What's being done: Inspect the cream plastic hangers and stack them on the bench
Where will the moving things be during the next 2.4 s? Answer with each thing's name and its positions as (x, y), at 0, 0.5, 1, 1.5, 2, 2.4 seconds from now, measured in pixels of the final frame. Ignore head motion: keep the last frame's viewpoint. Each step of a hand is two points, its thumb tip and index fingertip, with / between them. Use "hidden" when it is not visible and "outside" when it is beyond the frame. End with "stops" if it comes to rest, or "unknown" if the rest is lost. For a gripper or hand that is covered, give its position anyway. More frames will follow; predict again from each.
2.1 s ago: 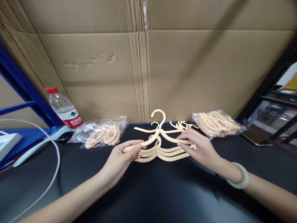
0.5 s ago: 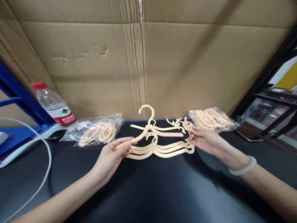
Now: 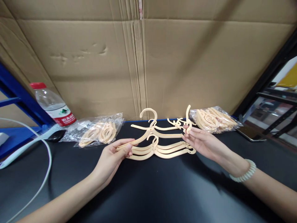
cream plastic hanger: (151, 130) (152, 134) (155, 136) (156, 139) (148, 130) (155, 136)
cream hanger end piece: (188, 121) (187, 125) (186, 134) (186, 130) (193, 127) (210, 137)
left hand: (135, 145)/(134, 140) (135, 147)/(135, 142) (135, 148)/(135, 143) (135, 149)/(135, 146) (130, 143)/(131, 141) (133, 151)/(133, 150)
right hand: (188, 130)/(185, 127) (187, 136)/(187, 135) (186, 139)/(188, 139) (184, 141)/(188, 142) (185, 135)/(188, 134) (205, 134)/(208, 142)

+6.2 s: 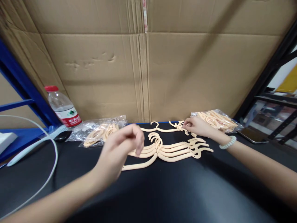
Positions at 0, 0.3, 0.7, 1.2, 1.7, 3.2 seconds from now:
cream plastic hanger: (156, 129) (156, 129) (156, 126) (145, 122) (152, 141) (164, 162)
cream hanger end piece: hidden (180, 124) (183, 124) (195, 118) (198, 137) (214, 144)
right hand: (183, 125)/(184, 128) (177, 127)/(181, 127) (179, 121)/(181, 121) (192, 128)/(192, 127) (194, 143)/(194, 145) (212, 149)/(208, 149)

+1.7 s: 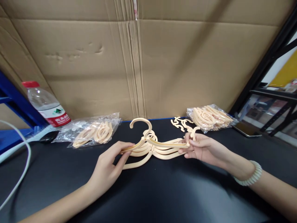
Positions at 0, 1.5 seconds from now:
cream plastic hanger: (145, 139) (159, 161)
cream hanger end piece: (194, 134) (209, 140)
left hand: (130, 151)/(135, 147) (134, 171)/(136, 177)
right hand: (188, 141)/(189, 142) (207, 145)/(203, 146)

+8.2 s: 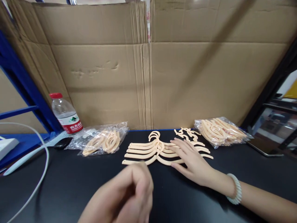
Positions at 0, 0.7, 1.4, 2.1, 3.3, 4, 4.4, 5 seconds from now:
cream plastic hanger: (157, 155) (157, 158) (157, 158) (157, 159) (180, 150) stops
cream hanger end piece: (206, 156) (200, 161) (200, 161) (203, 160) (220, 161) hidden hidden (218, 159)
cream hanger end piece: hidden (191, 133) (170, 139) (149, 171) (129, 155) (128, 151) (127, 149) (125, 155)
left hand: (144, 187)/(144, 196) (150, 184)/(144, 192) (156, 179)/(157, 160) (150, 165)/(145, 173) (141, 161)/(141, 165) (136, 156)/(134, 157) (134, 155)/(134, 154) (138, 158)/(139, 150)
right hand: (173, 163)/(167, 149) (188, 136)/(192, 136) (173, 139)/(163, 132) (161, 162)/(166, 166) (181, 152)/(183, 158) (184, 152)/(181, 159) (183, 154)/(180, 161) (181, 154)/(180, 162)

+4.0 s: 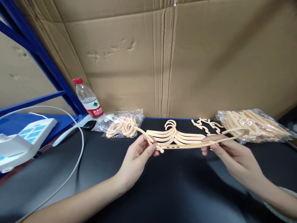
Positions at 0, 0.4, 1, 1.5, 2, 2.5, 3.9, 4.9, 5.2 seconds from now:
cream plastic hanger: (210, 143) (210, 144) (207, 144) (208, 146) (208, 151) (207, 153) (206, 146) (189, 158) (187, 156)
cream hanger end piece: hidden hidden (250, 156) hidden hidden hidden (279, 187) (276, 183) (268, 180)
cream hanger end piece: (149, 139) (148, 136) (146, 142) (145, 143) (148, 144) (148, 146) (143, 150) (142, 158) (139, 161)
left hand: (159, 144)/(156, 145) (157, 143)/(155, 141) (160, 146)/(160, 137) (163, 150)/(159, 150) (166, 153)/(159, 155) (165, 159)/(158, 157) (163, 151)/(158, 150) (177, 190)/(180, 165) (177, 188)/(179, 164)
right hand: (211, 145)/(206, 152) (209, 147)/(203, 153) (206, 147)/(203, 153) (209, 148)/(205, 154) (209, 153)/(204, 158) (207, 154)/(205, 161) (206, 145)/(202, 147) (186, 156)/(189, 150) (200, 137)/(197, 138)

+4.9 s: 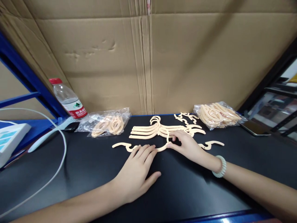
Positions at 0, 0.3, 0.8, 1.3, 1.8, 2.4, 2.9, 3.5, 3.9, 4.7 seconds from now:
cream plastic hanger: (157, 132) (157, 132) (157, 132) (157, 132) (158, 132) (158, 132) (162, 116) (179, 131) (181, 134) (178, 137)
cream hanger end piece: (196, 131) (196, 131) (196, 131) (196, 131) hidden hidden (204, 122) (213, 133) (212, 133) (219, 145)
cream hanger end piece: hidden hidden (183, 118) (184, 116) (154, 135) (115, 123) (114, 120) (125, 134) (129, 136) (121, 142)
left hand: (159, 171)/(161, 151) (158, 170)/(161, 150) (160, 177)/(168, 162) (157, 175)/(167, 165) (154, 153)/(153, 133) (128, 122)/(125, 129) (132, 124)/(128, 127) (138, 141)/(134, 143) (140, 147)/(136, 148) (141, 144)/(134, 149)
right hand: (167, 144)/(169, 139) (177, 127)/(176, 128) (181, 120)/(187, 122) (182, 117)/(188, 118) (156, 142)/(158, 147) (169, 135)/(169, 135) (172, 122)/(173, 121) (183, 134)/(180, 137) (186, 137)/(181, 140) (184, 142)/(180, 141)

